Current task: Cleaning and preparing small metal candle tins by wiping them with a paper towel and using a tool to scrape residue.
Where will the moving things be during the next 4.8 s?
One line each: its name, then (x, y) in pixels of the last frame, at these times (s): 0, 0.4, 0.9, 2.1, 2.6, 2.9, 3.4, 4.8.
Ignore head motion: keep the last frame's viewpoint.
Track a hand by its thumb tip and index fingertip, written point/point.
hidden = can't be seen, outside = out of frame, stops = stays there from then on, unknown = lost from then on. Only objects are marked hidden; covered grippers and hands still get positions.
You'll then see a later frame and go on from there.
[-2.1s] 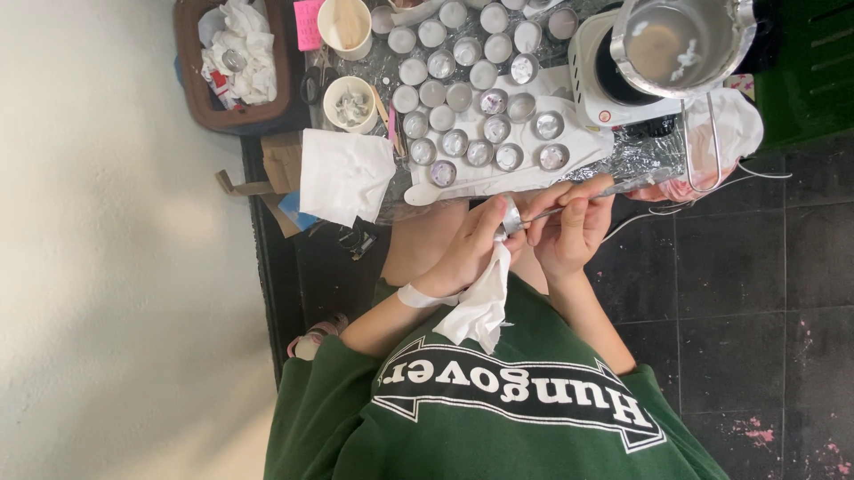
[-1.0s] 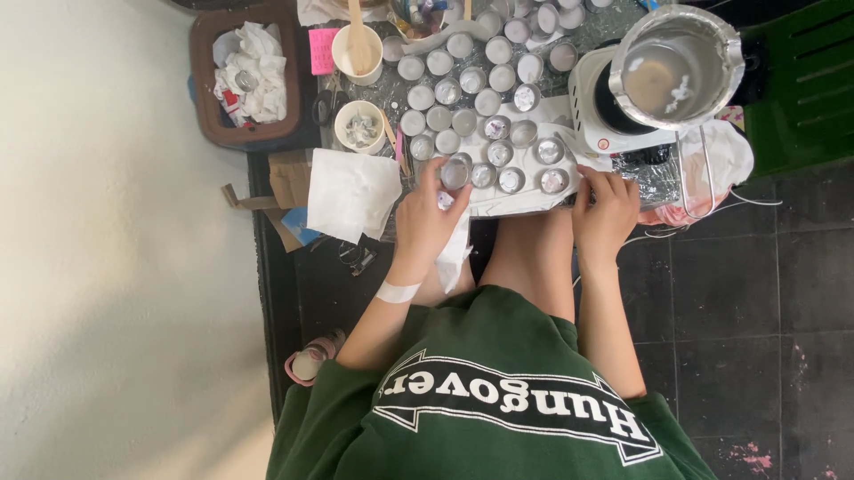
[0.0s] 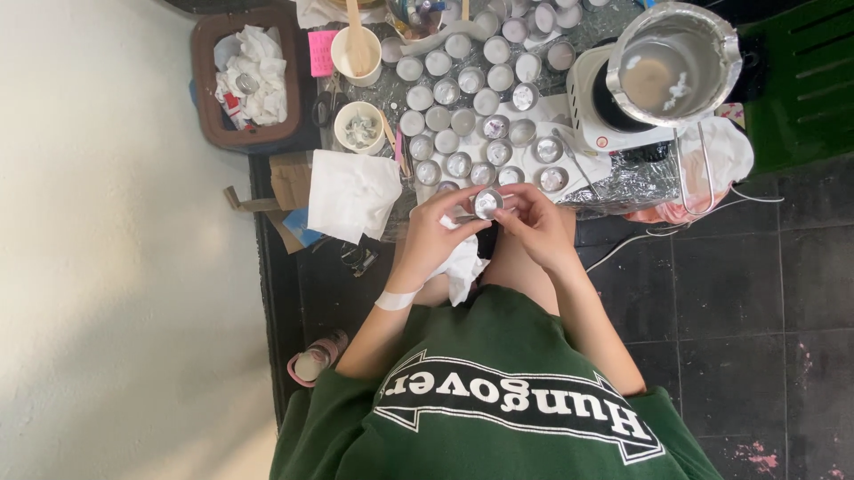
white paper towel: (462, 267) (428, 253) (430, 250) (495, 235) (540, 244) (531, 240) (504, 234) (518, 263)
small metal candle tin: (488, 204) (482, 145) (472, 153) stops
small metal candle tin: (427, 173) (427, 173) (427, 173) (427, 173) (422, 175) (422, 170) hidden (497, 246)
left hand: (487, 225)/(482, 182) (426, 198)/(416, 177) (425, 198)/(421, 185) (489, 221)/(487, 201) (428, 191)/(424, 178) (423, 177)/(418, 170) (485, 218)/(480, 201) (500, 258)/(506, 225)
right hand: (501, 213)/(501, 192) (476, 143)/(487, 131) (528, 145)/(527, 137) (493, 238)/(492, 203) (561, 217)/(555, 201) (546, 225)/(543, 201) (511, 228)/(529, 215) (510, 238)/(516, 226)

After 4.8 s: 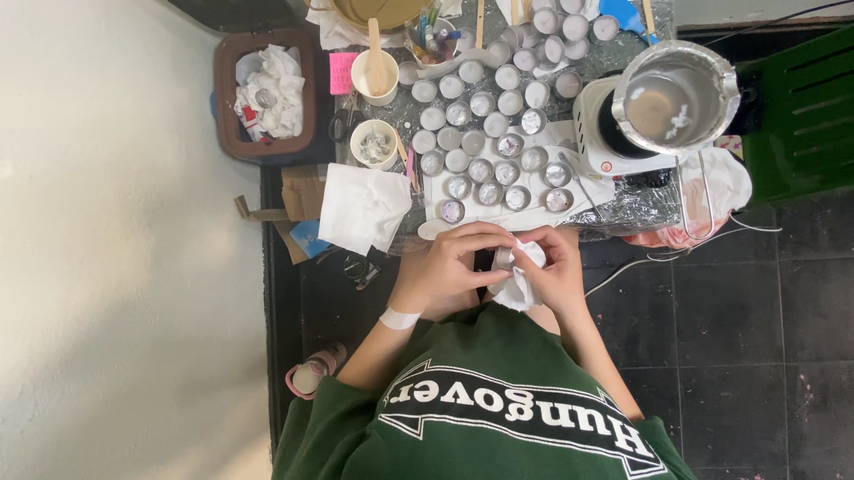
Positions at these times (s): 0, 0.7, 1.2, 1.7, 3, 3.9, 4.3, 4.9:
small metal candle tin: (502, 259) (499, 266) hidden hidden (429, 189) stops
small metal candle tin: (432, 163) (432, 163) (432, 163) (432, 163) (432, 163) (432, 156) (502, 229) (511, 241)
left hand: (504, 271)/(511, 239) (499, 252)/(502, 254) (505, 251)/(506, 242) (503, 264)/(507, 268) (441, 200)/(422, 174) (432, 170)/(426, 167) (499, 244)/(481, 207) (512, 257)/(521, 221)
right hand: (514, 252)/(520, 241) (513, 258)/(513, 245) (523, 248)/(528, 235) (510, 269)/(507, 245) (516, 256)/(517, 243) (518, 256)/(520, 239) (536, 244)/(542, 224) (518, 254)/(531, 242)

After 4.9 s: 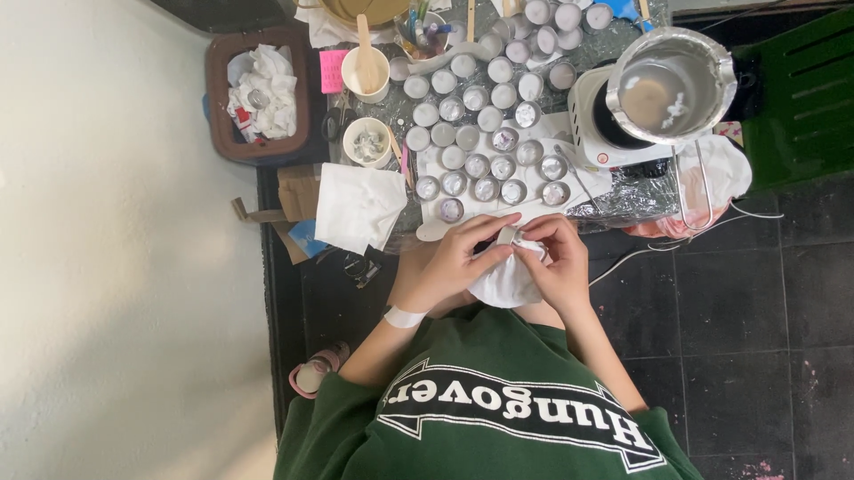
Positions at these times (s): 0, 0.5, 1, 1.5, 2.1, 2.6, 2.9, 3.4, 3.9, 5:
white paper towel: (508, 276) (504, 292) (496, 272) (503, 266) (502, 263) (509, 270) (546, 287) (663, 287) (652, 276) (645, 275)
small metal candle tin: (508, 236) (502, 232) (497, 229) (499, 231) (435, 192) (432, 153) (429, 155) stops
left hand: (509, 253)/(517, 215) (507, 248)/(502, 251) (493, 235)/(501, 223) (504, 250)/(500, 220) (453, 204)/(431, 175) (439, 168)/(428, 159) (446, 159)/(440, 148) (601, 127)/(593, 119) (614, 121)/(608, 117) (602, 119)/(598, 113)
right hand: (516, 249)/(529, 237) (511, 255)/(518, 244) (508, 256)/(522, 234) (514, 252)/(527, 238) (531, 240)/(535, 228) (537, 247)/(539, 235) (571, 250)/(566, 238) (746, 227)/(704, 229) (721, 216)/(691, 219) (706, 217)/(683, 219)

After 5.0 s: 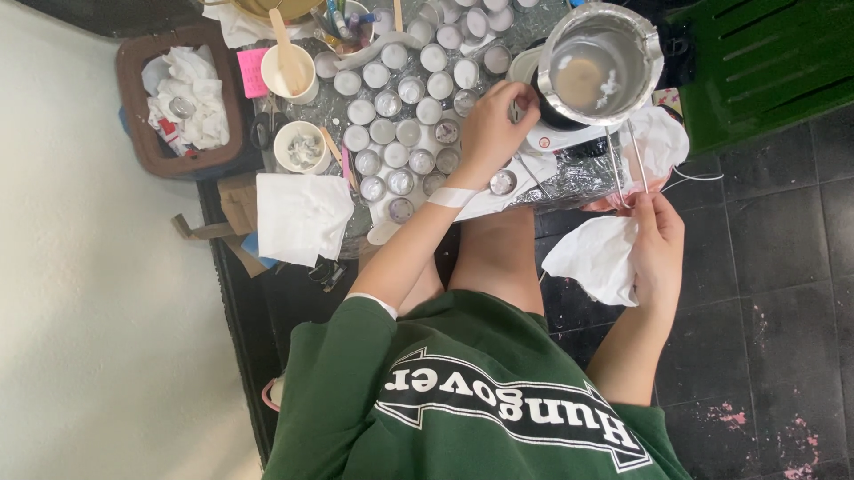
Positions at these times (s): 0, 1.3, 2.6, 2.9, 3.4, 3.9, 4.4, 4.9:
white paper towel: (595, 257) (592, 259) (517, 283) (511, 288) (502, 248) (479, 264) (459, 282) (469, 269)
small metal candle tin: (422, 161) (422, 161) (417, 164) (410, 160) (471, 237) (453, 239) (445, 258) (437, 253)
left hand: (537, 106)/(533, 100) (531, 113)/(525, 108) (410, 184)/(415, 171) (418, 171)/(414, 166) (482, 256)/(459, 211) (461, 261)/(454, 214) (456, 260)/(457, 249) (457, 272)/(450, 236)
right hand: (645, 195)/(625, 198) (643, 195)/(622, 200) (513, 261)/(519, 218) (510, 262)/(517, 228) (507, 216)/(506, 188) (475, 230)/(474, 210) (466, 254)/(456, 228) (463, 249)/(446, 224)

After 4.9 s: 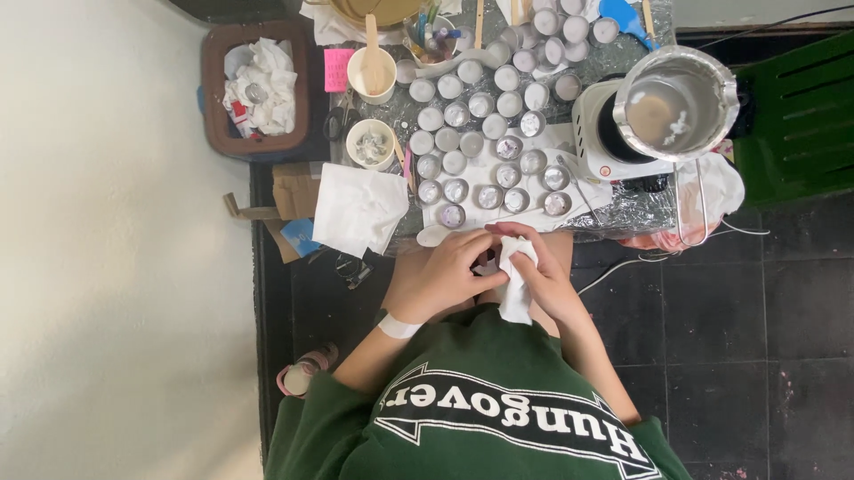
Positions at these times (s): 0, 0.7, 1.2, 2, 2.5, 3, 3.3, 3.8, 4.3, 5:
white paper towel: (516, 277) (526, 285) (521, 267) (526, 280) (531, 274) (529, 266) (532, 265) (542, 268) (553, 255) (551, 265)
small metal candle tin: (488, 256) (509, 255) (500, 254) (502, 253) (504, 250) (471, 177) hidden hidden hidden (484, 174)
metal candle tin with purple residue: (508, 148) (508, 148) (508, 148) (508, 148) (508, 148) (508, 148) (508, 148) (512, 145) (516, 192) (518, 226)
left hand: (505, 278)/(502, 242) (503, 280)/(516, 242) (501, 257)/(505, 245) (510, 271)/(510, 240) (506, 266)/(513, 231) (481, 191)/(476, 158) (485, 168)/(488, 137) (499, 158)/(499, 155) (516, 212)/(495, 173) (514, 249)/(496, 200)
right hand: (513, 256)/(499, 230) (511, 280)/(512, 234) (506, 276)/(524, 226) (512, 270)/(514, 243) (517, 261)/(516, 237) (528, 241)/(530, 234) (527, 245)/(530, 232) (537, 248)/(541, 234) (556, 241)/(566, 212) (551, 249)/(559, 225)

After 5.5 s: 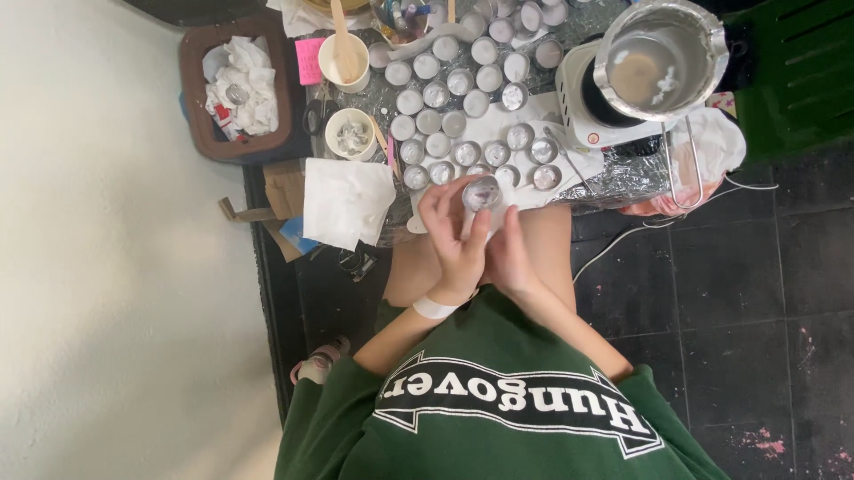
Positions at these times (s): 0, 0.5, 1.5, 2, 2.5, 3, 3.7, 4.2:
white paper towel: (491, 227) (426, 216) (476, 267) (476, 265) (478, 268) (469, 261) stops
thin metal scraping tool: (570, 163) (577, 167) (569, 241) (571, 223) (569, 225) (569, 232) (572, 240) (550, 266)
metal candle tin with purple residue: (482, 195) (448, 193) (482, 220) (487, 226) (484, 222) (485, 224) (487, 223) (481, 219)
left hand: (487, 213)/(447, 185) (458, 212)/(425, 188) (471, 232)/(490, 193) (478, 245)/(490, 197) (471, 231)/(492, 193) (473, 236)/(489, 195) (476, 237)/(492, 192) (469, 234)/(482, 192)
right hand: (513, 210)/(476, 195) (585, 185)/(602, 173) (576, 244)/(557, 229) (541, 219)/(568, 217) (544, 220)/(571, 219) (536, 222)/(557, 224) (540, 225)/(559, 229) (517, 239)/(535, 250)

